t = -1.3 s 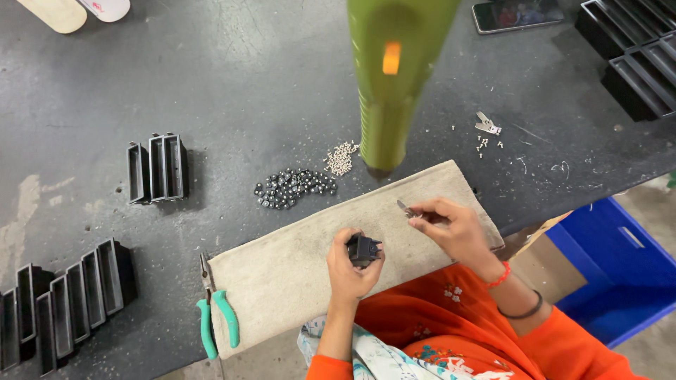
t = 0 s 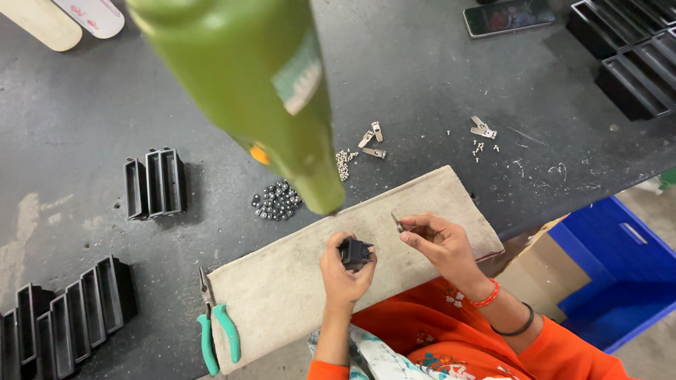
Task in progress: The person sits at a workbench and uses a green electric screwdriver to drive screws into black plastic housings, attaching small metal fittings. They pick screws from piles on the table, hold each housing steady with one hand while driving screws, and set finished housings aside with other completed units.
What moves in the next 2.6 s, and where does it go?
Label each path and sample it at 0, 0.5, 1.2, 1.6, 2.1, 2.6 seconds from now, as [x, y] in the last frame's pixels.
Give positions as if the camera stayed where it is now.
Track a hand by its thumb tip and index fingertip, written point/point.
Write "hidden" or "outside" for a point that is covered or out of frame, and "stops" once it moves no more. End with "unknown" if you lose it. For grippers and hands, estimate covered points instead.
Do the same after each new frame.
black plastic housing: [354, 253] [355, 254] [354, 258] [356, 265] [356, 270] [362, 258]
small metal fitting: [398, 223] [381, 233] [360, 255] [358, 260] [357, 266] [365, 252]
left hand: [371, 251]/[349, 235] [372, 253]/[350, 237] [374, 260]/[351, 235] [373, 263]/[347, 234] [377, 266]/[353, 243] [384, 248]/[362, 231]
right hand: [407, 238]/[403, 224] [389, 250]/[387, 232] [371, 269]/[370, 252] [368, 275]/[369, 258] [372, 279]/[372, 264] [368, 179]/[365, 174]

